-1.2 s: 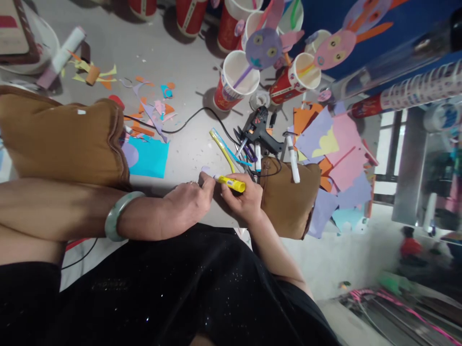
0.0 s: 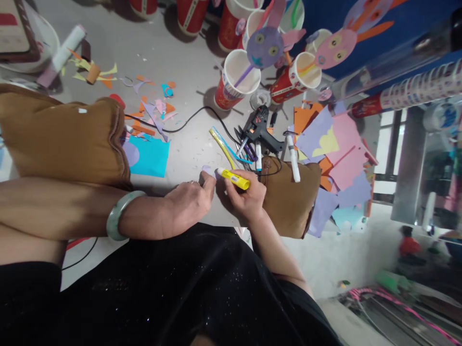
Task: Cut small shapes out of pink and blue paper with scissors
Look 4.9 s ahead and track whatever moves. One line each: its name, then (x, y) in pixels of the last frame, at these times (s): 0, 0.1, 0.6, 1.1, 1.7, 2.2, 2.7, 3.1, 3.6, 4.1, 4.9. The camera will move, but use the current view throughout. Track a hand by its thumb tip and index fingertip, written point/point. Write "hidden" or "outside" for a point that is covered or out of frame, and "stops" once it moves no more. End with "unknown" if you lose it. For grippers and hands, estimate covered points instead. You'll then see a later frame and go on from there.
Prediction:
yellow glue stick: (233, 178) (234, 182) (232, 184) (230, 179) (230, 180) (234, 180) (231, 181) (231, 180) (235, 173) (220, 168) (222, 169)
right hand: (225, 181)/(228, 174) (226, 182)/(229, 175) (224, 183)/(227, 177) (224, 181)/(228, 175) (224, 182)/(226, 174) (225, 182)/(229, 175) (223, 183)/(227, 176) (225, 182)/(228, 176) (227, 175)/(230, 169) (213, 172)/(216, 165) (216, 170)/(218, 165)

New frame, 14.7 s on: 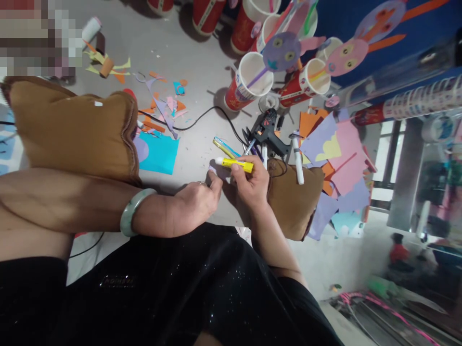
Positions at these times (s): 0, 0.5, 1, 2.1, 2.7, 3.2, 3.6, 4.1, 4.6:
yellow glue stick: (235, 164) (228, 167) (241, 158) (182, 159) (227, 139) (240, 165) (233, 169) (238, 162) (235, 163)
left hand: (203, 189)/(218, 174) (205, 189)/(218, 176) (206, 190)/(217, 177) (208, 190)/(220, 178) (208, 190)/(221, 179) (213, 189)/(221, 178) (213, 189)/(220, 178) (210, 192)/(217, 185) (212, 192)/(217, 184)
right hand: (229, 165)/(232, 162) (226, 168)/(228, 165) (236, 164)/(236, 152) (216, 163)/(221, 161) (224, 149)/(225, 144) (242, 168)/(240, 161) (236, 171)/(233, 165) (238, 166)/(238, 159) (234, 168)/(233, 162)

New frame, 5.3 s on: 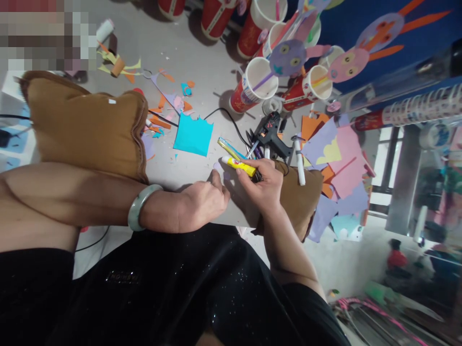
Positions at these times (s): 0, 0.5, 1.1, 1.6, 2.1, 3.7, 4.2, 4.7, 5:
yellow glue stick: (239, 165) (232, 170) (230, 167) (243, 163) (234, 166) (174, 156) stops
small purple paper cutout: (218, 168) (218, 171) (219, 172) (218, 170) (220, 171) hidden hidden (281, 89) (277, 86)
right hand: (238, 170)/(237, 166) (234, 171)/(232, 167) (232, 170)/(230, 165) (243, 167)/(242, 161) (236, 170)/(232, 161) (219, 164)/(219, 167) (228, 150)/(230, 153) (267, 105)/(272, 108) (264, 110)/(261, 114)

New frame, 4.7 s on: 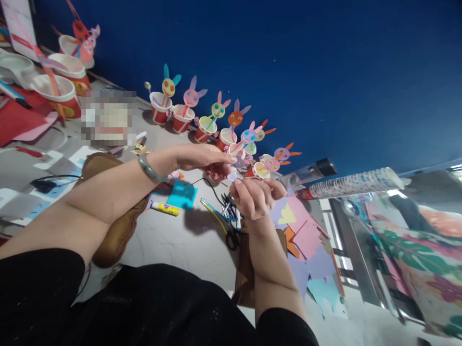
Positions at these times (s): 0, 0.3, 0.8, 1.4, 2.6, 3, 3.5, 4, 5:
small purple paper cutout: (232, 177) (231, 175) (231, 175) (231, 167) (218, 158) (215, 156) stops
left hand: (238, 162)/(227, 178) (229, 176)/(224, 179) (225, 176)/(224, 176) (226, 172)/(227, 169) (216, 160)/(214, 159) (212, 159)/(211, 156) stops
right hand: (228, 182)/(231, 184) (227, 184)/(226, 186) (229, 181)/(229, 182) (229, 170)/(229, 175) (249, 165)/(251, 166) (238, 176)/(251, 157) (224, 178)/(233, 165) (224, 177)/(230, 167) (222, 176)/(230, 163)

